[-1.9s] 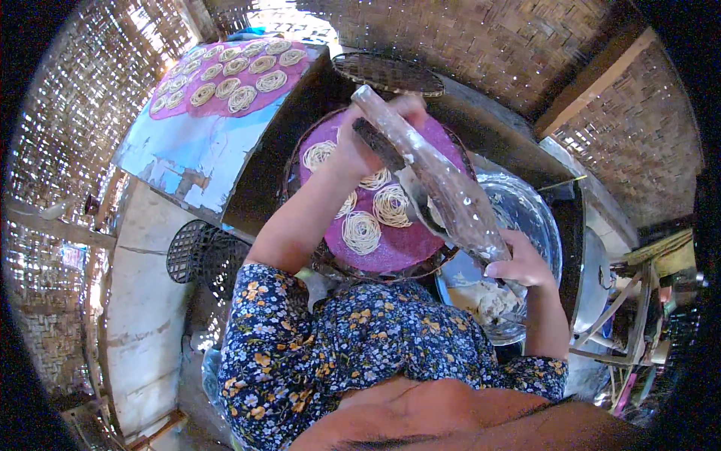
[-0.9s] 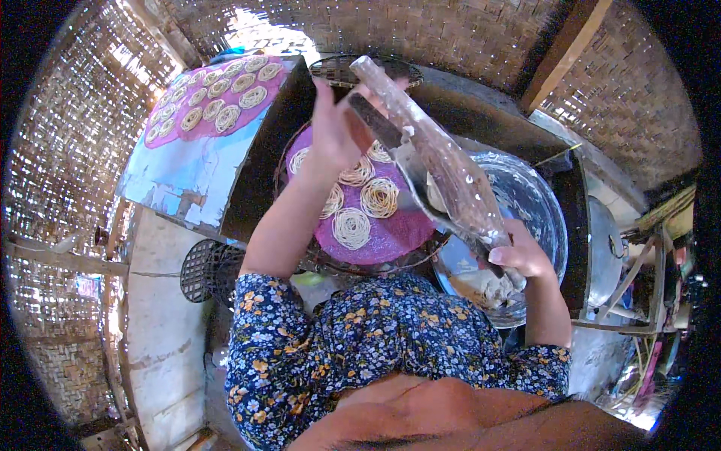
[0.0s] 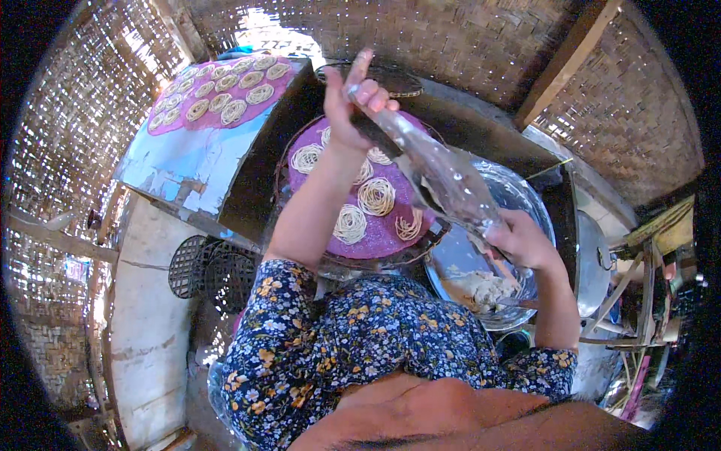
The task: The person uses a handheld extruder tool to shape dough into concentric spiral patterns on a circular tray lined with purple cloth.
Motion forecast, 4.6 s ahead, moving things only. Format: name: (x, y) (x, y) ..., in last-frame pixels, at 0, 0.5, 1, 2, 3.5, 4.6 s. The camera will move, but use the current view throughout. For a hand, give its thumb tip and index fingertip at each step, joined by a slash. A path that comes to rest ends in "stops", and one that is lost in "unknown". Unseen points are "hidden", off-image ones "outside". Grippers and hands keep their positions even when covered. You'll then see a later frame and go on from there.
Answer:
wooden press handle with white plunger: (445, 175) (457, 182) (443, 202) (474, 179) (447, 155) (447, 163)
wooden press handle with metal barrel: (419, 189) (427, 188) (416, 210) (453, 184) (424, 165) (427, 169)
left hand: (321, 73)/(369, 54) (313, 69)/(366, 48) (305, 82)/(367, 66) (410, 212)/(415, 191) (325, 61)/(376, 46) (434, 132)/(444, 147)
right hand: (485, 236)/(478, 229) (500, 246)/(492, 218) (490, 267)/(481, 238) (502, 241)/(493, 234) (494, 195)/(489, 200) (488, 209)/(488, 213)

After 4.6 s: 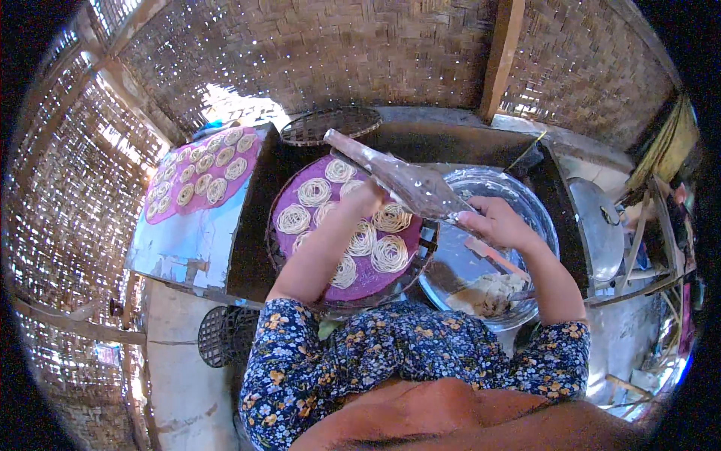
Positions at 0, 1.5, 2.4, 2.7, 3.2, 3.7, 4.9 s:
wooden press handle with white plunger: (411, 186) (258, 279) (247, 288) (250, 287) (351, 220) (455, 215) (507, 229)
wooden press handle with metal barrel: (394, 198) (286, 282) (277, 287) (281, 284) (337, 235) (437, 193) (481, 234)
left hand: (392, 160)/(408, 170) (245, 255)/(257, 239) (239, 259)/(255, 247) (250, 258)/(262, 249) (373, 233)/(364, 206) (419, 253)/(433, 232) (487, 243)/(495, 209)
right hand: (460, 217)/(465, 219) (423, 253)/(421, 246) (417, 254)/(416, 246) (412, 256)/(412, 249) (397, 222)/(415, 152) (461, 279)/(475, 250) (538, 290)/(543, 292)

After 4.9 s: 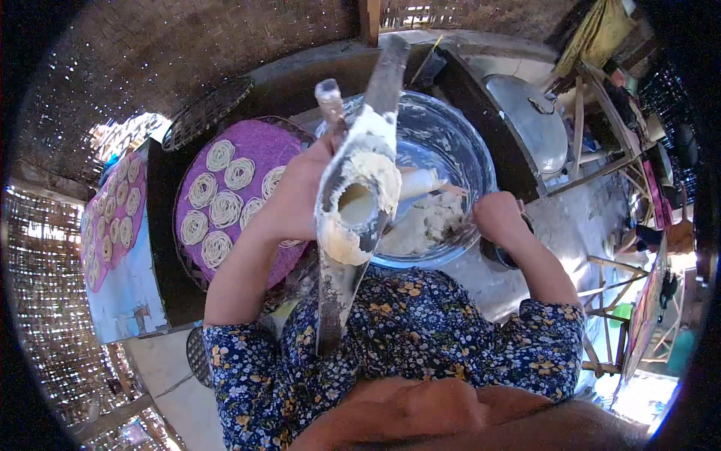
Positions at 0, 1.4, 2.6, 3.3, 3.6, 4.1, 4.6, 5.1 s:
wooden press handle with white plunger: (394, 184) (362, 197) (387, 179) (346, 194) (342, 219) (436, 163) (482, 160) (493, 160)
wooden press handle with metal barrel: (358, 201) (340, 139) (355, 115) (245, 124) (243, 135) (217, 155) (281, 178) (304, 183)
dough-coated wooden stick: (466, 221) (522, 187) (509, 154) (450, 228) (499, 279) stops
left hand: (367, 212)/(373, 161) (360, 138)/(369, 111) (368, 107)/(381, 100) (268, 147)/(282, 95) (284, 172)/(301, 115) (246, 189)/(261, 150) (292, 224)/(321, 199) (309, 215)/(355, 196)
right hand: (479, 220)/(486, 221) (544, 235)/(538, 222) (557, 197)/(574, 189) (433, 223)/(437, 207) (418, 227)/(312, 247) (431, 224)/(438, 165) (469, 204)/(461, 164) (454, 193)/(480, 159)

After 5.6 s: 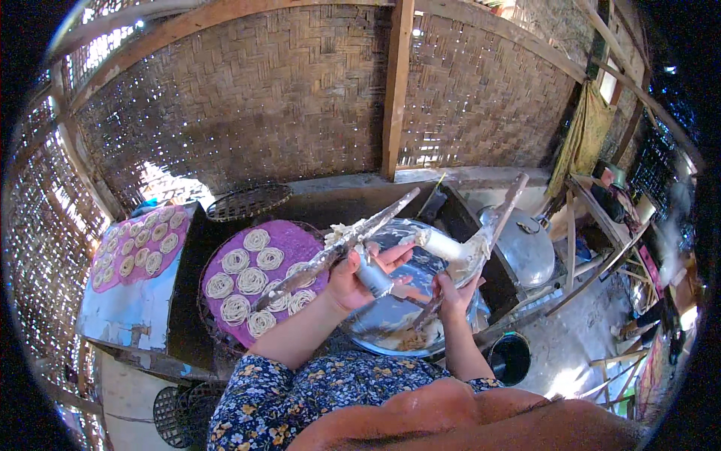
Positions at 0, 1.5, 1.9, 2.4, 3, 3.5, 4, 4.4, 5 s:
wooden press handle with white plunger: (473, 254) (454, 250) (454, 260) (435, 271) (455, 271) (457, 258) (472, 261) (409, 291) (395, 310)
wooden press handle with metal barrel: (347, 245) (353, 251) (344, 250) (349, 253) (351, 258) (353, 263) (358, 261) (345, 250) (312, 237)
left hand: (350, 255)/(373, 256) (387, 268)/(391, 250) (351, 275)/(387, 244) (354, 275)/(392, 245) (364, 282)/(398, 255) (369, 292)/(390, 259) (376, 280)/(387, 248) (368, 261)/(374, 241) (327, 258)/(352, 213)
right hand: (440, 276)/(472, 254) (433, 280)/(477, 255) (442, 287)/(436, 272) (421, 299)/(413, 285) (433, 298)/(432, 280) (436, 289)/(452, 262) (453, 285)/(457, 268) (439, 303)/(397, 291) (424, 300)/(381, 302)

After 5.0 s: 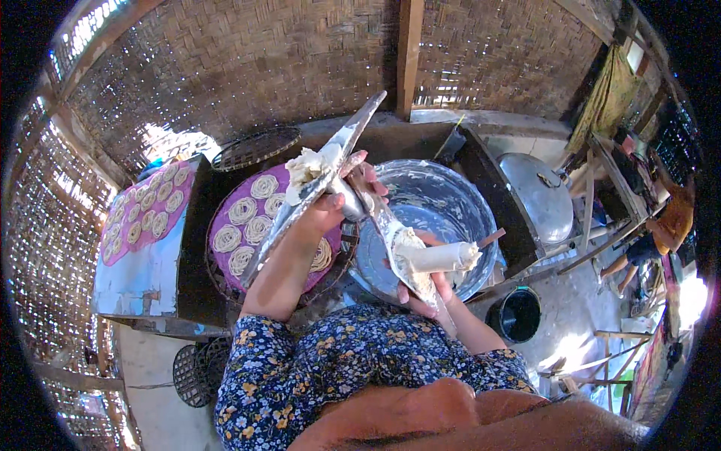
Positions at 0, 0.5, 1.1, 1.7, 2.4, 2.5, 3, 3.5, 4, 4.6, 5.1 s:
wooden press handle with white plunger: (410, 259) (415, 261) (408, 246) (339, 241) (312, 252) (328, 247) (339, 241) (369, 166) (391, 169) (408, 149) (398, 146)
wooden press handle with metal barrel: (319, 180) (325, 174) (314, 168) (233, 193) (244, 145) (264, 137) (290, 139) (248, 129) (266, 131) (324, 170) (314, 155)
dough-coated wooden stick: (484, 241) hidden hidden (467, 249) (431, 212) (414, 200) (423, 218) (445, 218) (427, 214) (426, 210) (459, 201)
left hand: (336, 203)/(363, 152) (343, 197)/(377, 147) (332, 185)/(354, 140) (264, 212)/(262, 169) (243, 172)/(249, 140) (258, 165)/(268, 132) (283, 161)/(299, 131) (273, 142)/(269, 108) (314, 148)/(303, 111) (372, 172)/(356, 140) (340, 151)/(339, 131)
right hand: (441, 249)/(396, 248) (437, 207)/(397, 184) (518, 187)/(445, 187) (449, 264)/(447, 256) (465, 226)/(460, 202) (449, 215)/(441, 190) (452, 224)/(444, 208) (465, 251)/(461, 237) (435, 242)/(439, 230) (433, 239)/(437, 227) (466, 235)/(468, 224)

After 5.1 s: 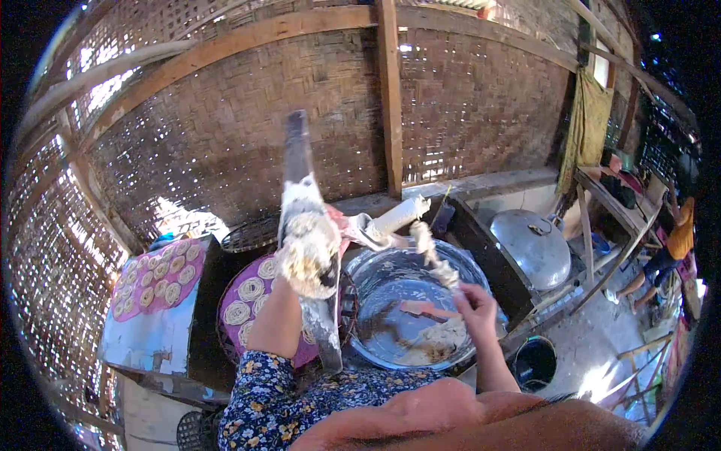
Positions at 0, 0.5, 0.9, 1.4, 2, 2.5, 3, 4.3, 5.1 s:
wooden press handle with white plunger: (377, 229) (382, 256) (384, 274) (377, 276) (368, 278) (368, 287) (358, 273) (335, 296) (300, 267)
wooden press handle with metal barrel: (308, 242) (390, 237) (374, 228) (404, 234) (384, 228) (396, 234) (360, 219) (241, 223) (290, 295)
dough-coated wooden stick: (442, 268) (438, 256) (432, 266) (449, 236) (434, 224) (414, 245) (424, 248) (448, 335) hidden
left hand: (329, 238)/(327, 221) (402, 242)/(399, 213) (387, 231)/(382, 201) (407, 245)/(404, 222) (388, 230)/(382, 208) (402, 245)/(397, 223) (368, 215)/(362, 199) (258, 251)/(253, 221) (313, 325)/(301, 282)
right hand: (454, 298)/(456, 287) (461, 272)/(458, 257) (460, 299)/(457, 281) (485, 237)/(492, 231) (496, 215)/(499, 209) (441, 256)/(434, 247) (455, 263)/(461, 255) (396, 303)/(350, 301) (342, 332)/(308, 297)

